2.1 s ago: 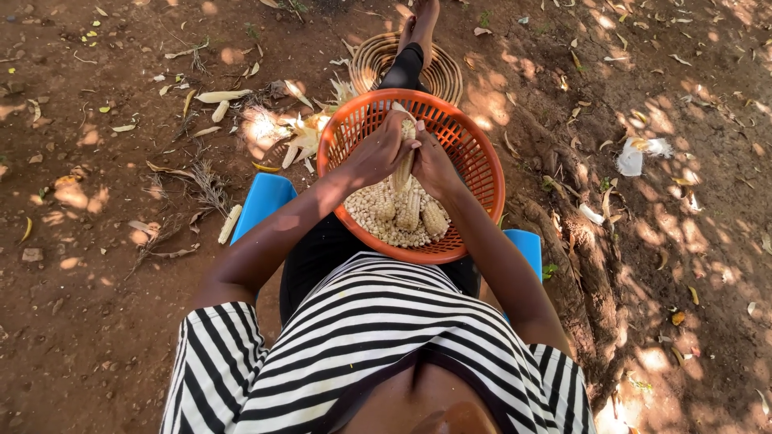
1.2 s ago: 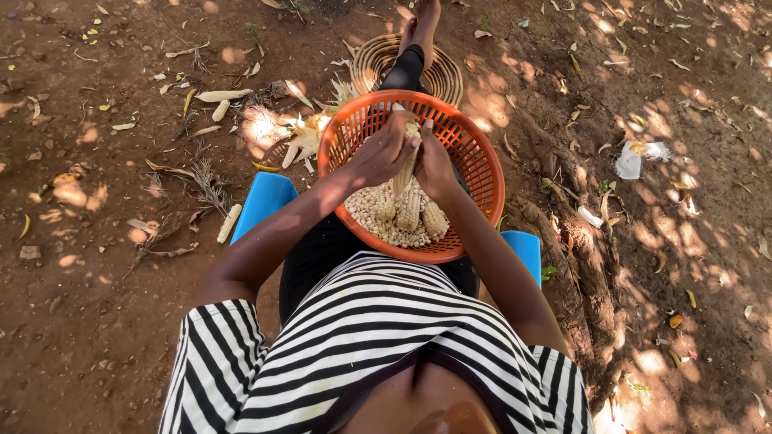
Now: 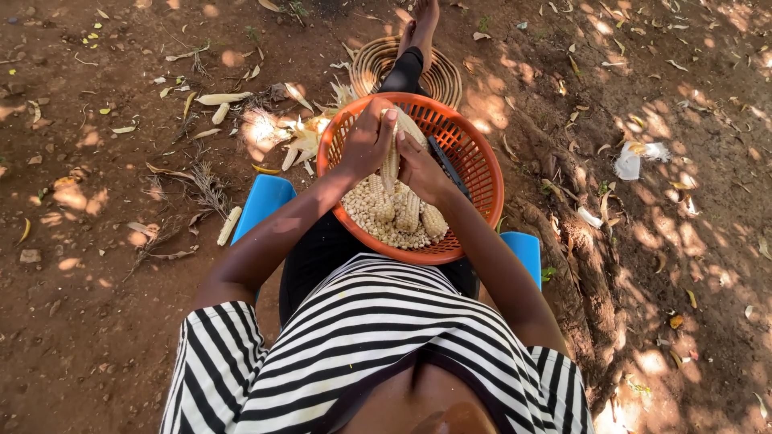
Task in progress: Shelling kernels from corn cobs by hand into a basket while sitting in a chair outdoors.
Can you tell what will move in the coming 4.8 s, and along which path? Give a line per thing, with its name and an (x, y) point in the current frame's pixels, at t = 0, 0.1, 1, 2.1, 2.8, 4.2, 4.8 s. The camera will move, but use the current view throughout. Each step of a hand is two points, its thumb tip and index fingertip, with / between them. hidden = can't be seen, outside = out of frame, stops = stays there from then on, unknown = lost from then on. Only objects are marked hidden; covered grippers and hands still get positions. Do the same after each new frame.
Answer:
long partly shelled corn cob: (390, 159) (391, 158) (392, 166) (391, 159) (385, 146) (383, 142) (379, 133)
left hand: (393, 113)/(394, 116) (394, 115)/(393, 124) (393, 122)/(389, 134) (387, 123)/(388, 135) (366, 111)/(377, 128) (356, 105)/(374, 122) (342, 97)/(366, 109)
right hand: (399, 129)/(381, 123) (399, 135)/(383, 128) (403, 144)/(381, 139) (406, 131)/(383, 134) (404, 134)/(391, 136) (403, 133)/(388, 137) (401, 134)/(391, 144)

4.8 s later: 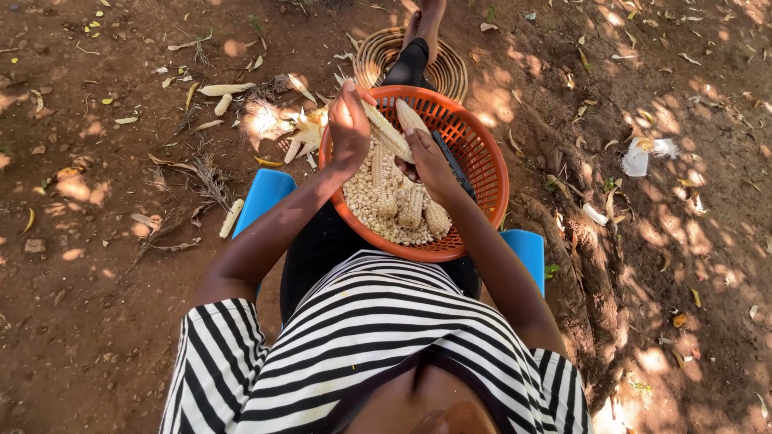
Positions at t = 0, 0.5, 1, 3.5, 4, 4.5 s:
long partly shelled corn cob: (384, 128) (386, 114) (387, 107) (407, 105) (420, 92) (393, 157)
left hand: (346, 90)/(371, 103) (349, 89)/(358, 102) (355, 90)/(358, 92) (389, 111)/(380, 105) (405, 117)/(390, 110) (406, 121)/(407, 104)
right hand: (406, 129)/(396, 139) (422, 143)/(420, 153) (448, 156)/(442, 123) (667, 261)/(673, 274) (434, 96)/(417, 94) (407, 130)/(393, 127)

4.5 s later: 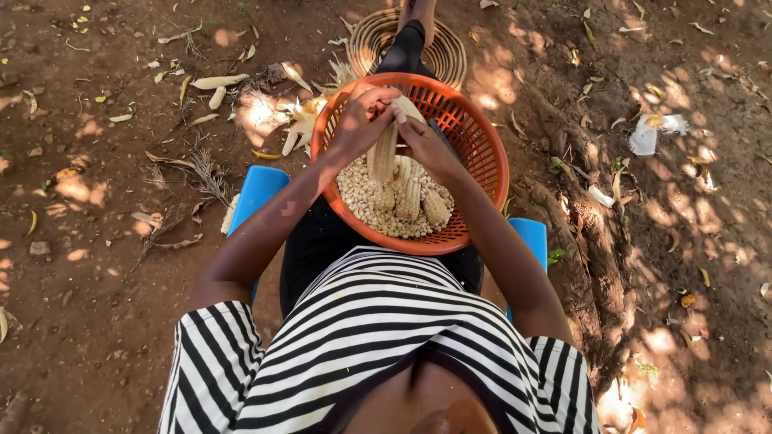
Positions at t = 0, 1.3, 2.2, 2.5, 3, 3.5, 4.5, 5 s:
long partly shelled corn cob: (385, 147) (406, 127) (408, 127) (401, 119) (401, 114) (380, 124) (373, 131) (373, 130)
left hand: (397, 109)/(397, 91) (412, 120)/(414, 96) (413, 123)/(409, 94) (403, 119)/(401, 93) (405, 108)/(405, 85) (357, 77)/(367, 104) (334, 72)/(349, 103) (328, 71)/(338, 102)
right hand: (398, 119)/(384, 115) (419, 108)/(395, 104) (423, 101)/(396, 101) (412, 107)/(394, 113) (417, 104)/(399, 99) (396, 115)/(386, 115) (397, 115)/(379, 117) (399, 110)/(379, 122)

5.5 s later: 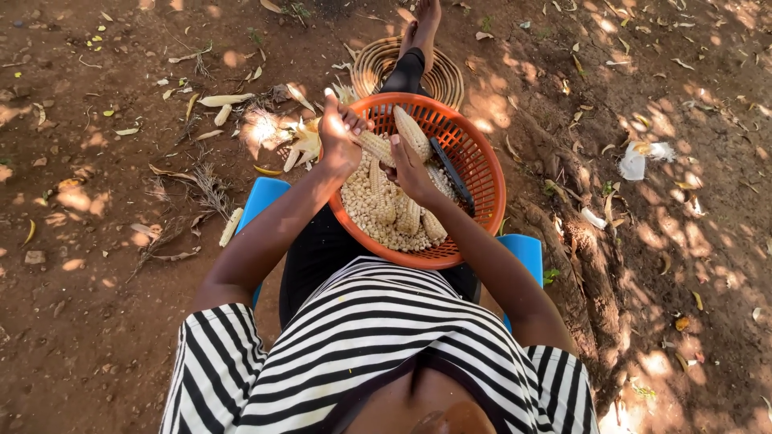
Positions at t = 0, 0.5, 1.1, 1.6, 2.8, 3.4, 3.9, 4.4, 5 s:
long partly shelled corn cob: (376, 146) (374, 143) (392, 167) (387, 164) (399, 168) stops
short plump corn cob: (433, 225) (433, 225) (433, 225) (433, 225) (433, 225) (433, 218) (437, 201) (423, 100) (408, 107)
small bare cob piece: hidden hidden hidden hidden (244, 158) (230, 144) stops
left hand: (330, 97)/(339, 121) (333, 89)/(343, 116) (383, 94)/(389, 127) (377, 93)/(381, 123) (372, 118)/(344, 76) (372, 126)/(353, 120) (376, 125)/(365, 107) (416, 63)/(403, 73) (408, 78)/(403, 67)
right hand: (399, 136)/(383, 132) (396, 132)/(388, 136) (431, 116)/(380, 138) (429, 117)/(376, 142) (437, 120)/(430, 122) (424, 237)/(445, 214) (422, 201)/(450, 203) (450, 95)/(421, 121) (401, 151)/(406, 157)

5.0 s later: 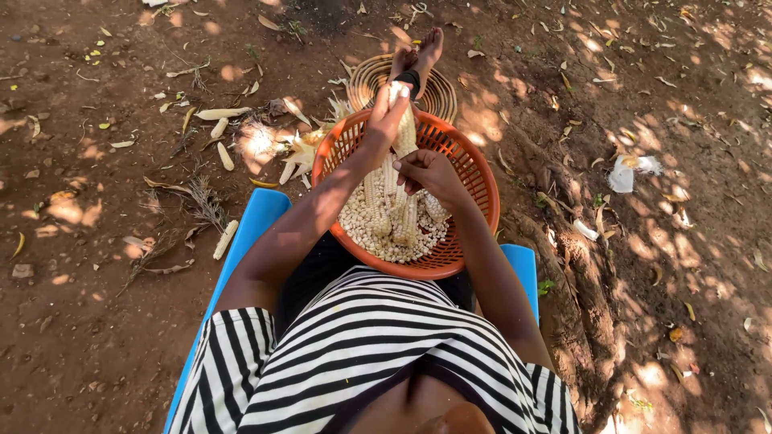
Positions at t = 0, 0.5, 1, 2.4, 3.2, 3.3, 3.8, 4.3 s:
left hand: (401, 92)/(397, 82) (372, 92)/(379, 91) (374, 88)/(386, 96) (387, 100)/(401, 96) (378, 101)/(384, 94) (382, 102)/(383, 92) (374, 100)/(381, 92) (390, 100)/(388, 84)
right hand: (395, 163)/(400, 168) (450, 123)/(470, 120) (409, 143)/(395, 136) (405, 162)/(394, 147) (407, 148)/(397, 140) stops

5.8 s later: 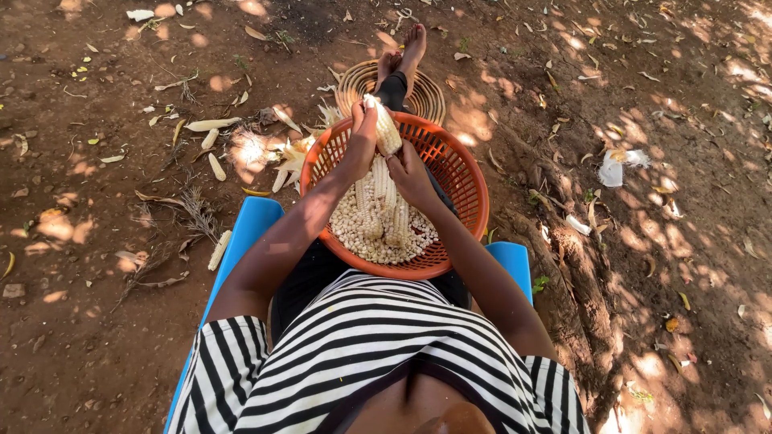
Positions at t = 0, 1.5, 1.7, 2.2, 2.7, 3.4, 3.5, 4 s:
right hand: (392, 152)/(389, 135) (400, 151)/(389, 144) (398, 152)/(389, 146) (401, 163)/(389, 148) (405, 145)/(385, 158) stops

